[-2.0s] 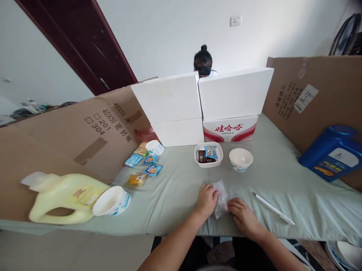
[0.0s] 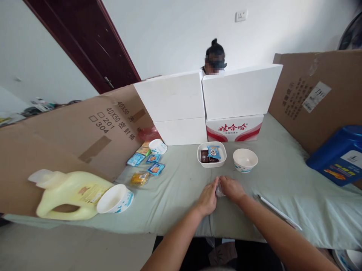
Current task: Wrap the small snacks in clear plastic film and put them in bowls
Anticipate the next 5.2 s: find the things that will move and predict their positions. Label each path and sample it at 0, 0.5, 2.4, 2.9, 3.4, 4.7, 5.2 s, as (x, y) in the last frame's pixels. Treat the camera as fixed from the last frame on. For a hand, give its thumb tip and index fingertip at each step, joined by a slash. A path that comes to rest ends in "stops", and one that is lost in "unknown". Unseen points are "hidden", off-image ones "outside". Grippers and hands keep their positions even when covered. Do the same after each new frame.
clear plastic film: (157, 169) (157, 169) (152, 170) (180, 173) (211, 196) (195, 194) (201, 200)
blue snack packet: (156, 169) (156, 169) (152, 169) (181, 173) (211, 195) (208, 194) (207, 197)
white pen-shaped cutter: (279, 212) (279, 212) (279, 212) (269, 200) (269, 201) (253, 203) (263, 208)
left hand: (214, 195)/(218, 178) (221, 195)/(223, 196) (170, 172)/(167, 166) (181, 179)/(185, 170) (203, 191)/(204, 180) (173, 195)/(174, 194) (197, 202)/(201, 196)

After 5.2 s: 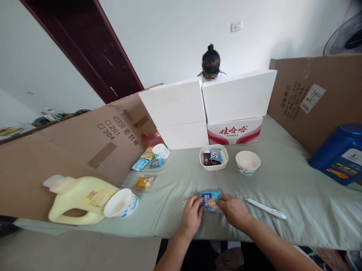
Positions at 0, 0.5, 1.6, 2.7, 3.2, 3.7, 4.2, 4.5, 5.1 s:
clear plastic film: (205, 202) (204, 206) (218, 202) (209, 197) (205, 196) (215, 201) (209, 205) (204, 208) (206, 221)
blue snack packet: (210, 199) (212, 201) (216, 199) (203, 152) (205, 158) stops
left hand: (201, 205)/(204, 199) (210, 228)/(215, 230) (210, 206)/(216, 195) (203, 155)/(201, 153) (220, 201)/(222, 195) (210, 203)/(214, 196) (205, 207)/(199, 187) (192, 208)/(191, 196) (185, 240)/(189, 244)
right hand: (224, 207)/(216, 205) (240, 214)/(227, 214) (230, 205)/(226, 194) (231, 209)/(221, 196) (231, 209)/(224, 197) (223, 211)/(219, 212) (214, 213)/(216, 187) (219, 214)/(218, 192) (250, 243)/(242, 242)

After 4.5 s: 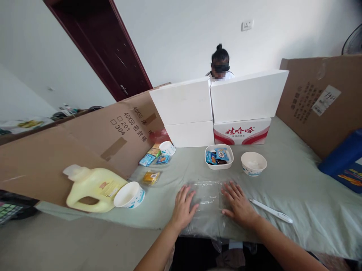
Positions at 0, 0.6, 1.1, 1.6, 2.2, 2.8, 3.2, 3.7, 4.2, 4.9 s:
clear plastic film: (208, 205) (209, 217) (214, 211) (212, 210) (212, 212) (212, 213) (215, 209) (216, 208) (220, 209) (221, 207)
left hand: (196, 204)/(195, 192) (189, 233)/(192, 237) (187, 206)/(189, 207) (186, 212)/(185, 205) (217, 226)/(217, 204) (190, 234)/(194, 228) (188, 211)/(189, 215) (190, 203)/(190, 200) (214, 220)/(205, 199) (248, 246)/(249, 239)
right hand: (222, 212)/(222, 191) (253, 242)/(245, 240) (243, 203)/(238, 203) (237, 198)/(237, 191) (226, 209)/(222, 196) (246, 241)/(235, 219) (248, 218)/(243, 219) (243, 204)/(242, 196) (235, 218)/(233, 200) (247, 236)/(248, 238)

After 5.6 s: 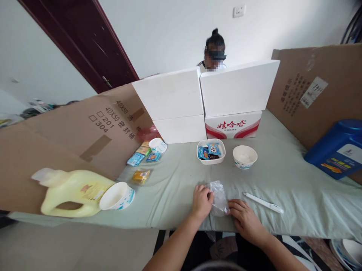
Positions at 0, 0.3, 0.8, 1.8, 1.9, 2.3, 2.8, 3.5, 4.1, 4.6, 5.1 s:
clear plastic film: (218, 198) (218, 199) (217, 200) (220, 192) (222, 196) (221, 204) (216, 196) (219, 194) (240, 153) hidden hidden
yellow snack packet: (141, 176) (141, 176) (141, 176) (141, 176) (141, 176) (141, 176) (141, 176) (141, 176) (141, 176) (141, 176) (175, 183)
clear plastic film: (142, 177) (142, 177) (142, 177) (142, 177) (142, 177) (142, 177) (142, 177) (142, 177) (142, 177) (142, 177) (175, 183)
white pen-shaped cutter: (264, 202) (264, 202) (264, 202) (264, 202) (264, 202) (264, 202) (264, 202) (264, 202) (264, 202) (264, 202) (254, 200)
left hand: (211, 192)/(211, 194) (211, 194)/(210, 187) (208, 192)/(213, 191) (219, 203)/(223, 199) (221, 203)/(224, 198) (223, 207)/(224, 199) (210, 199)/(214, 184) (215, 198)/(216, 193) (212, 196)/(213, 191) (197, 190)/(199, 185) (161, 171)/(156, 166)
right hand: (238, 220)/(226, 215) (233, 217)/(226, 215) (221, 214)/(216, 213) (228, 228)/(222, 207) (230, 231)/(220, 213) (226, 223)/(221, 226) (219, 189)/(217, 189) (224, 193)/(220, 189) (240, 154)/(241, 152) (238, 148)/(241, 150) (254, 204)/(249, 197)

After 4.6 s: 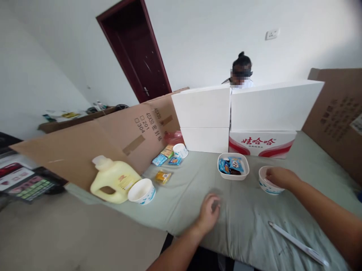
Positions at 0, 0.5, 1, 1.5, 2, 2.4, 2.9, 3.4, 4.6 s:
yellow snack packet: (163, 177) (194, 191) (236, 210) (233, 211) (238, 211) (236, 209) (236, 211) (237, 208) (244, 231)
clear plastic film: (165, 178) (194, 191) (236, 210) (234, 211) (239, 211) (236, 208) (236, 211) (238, 208) (232, 203)
white pen-shaped cutter: (299, 244) (284, 233) (281, 231) (286, 232) (290, 232) (310, 246) stops
left hand: (215, 203)/(217, 199) (181, 175)/(177, 170) (229, 204)/(228, 201) (220, 201)/(228, 198) (227, 209)/(229, 201) (253, 238)/(261, 224) (214, 212)/(218, 211) (224, 208)/(231, 205) (242, 240)/(245, 228)
right hand: (264, 167)/(268, 170) (282, 239)/(275, 228) (290, 242)/(273, 229) (248, 223)/(233, 212) (298, 238)/(280, 224) (260, 227)/(250, 215) (252, 236)/(248, 233) (249, 234)/(242, 232) (253, 219)/(244, 211)

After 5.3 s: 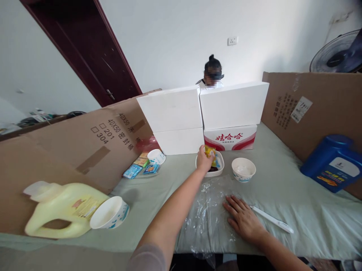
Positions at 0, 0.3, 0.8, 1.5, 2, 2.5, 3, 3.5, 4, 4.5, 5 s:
yellow snack packet: (210, 153) (219, 156) stops
clear plastic film: (206, 213) (214, 213) (215, 214) (214, 215) (211, 210) (216, 210) (205, 213) (212, 216) (212, 206) (210, 205) (207, 209)
left hand: (213, 155)/(205, 147) (222, 161)/(220, 160) (219, 236)/(217, 226) (186, 218)/(187, 220) (187, 204)/(186, 196) (222, 222)/(220, 202) (190, 212)/(187, 198) (188, 232)/(195, 231) (185, 210)/(189, 209) (185, 201)/(186, 197) (213, 212)/(210, 196)
right hand: (229, 219)/(223, 204) (229, 220)/(223, 204) (233, 222)/(227, 207) (247, 228)/(244, 231) (233, 199)/(233, 198) (235, 199)/(234, 192) (219, 214)/(220, 196) (241, 234)/(235, 226) (242, 215)/(239, 217) (232, 198)/(233, 200) (216, 213)/(212, 200)

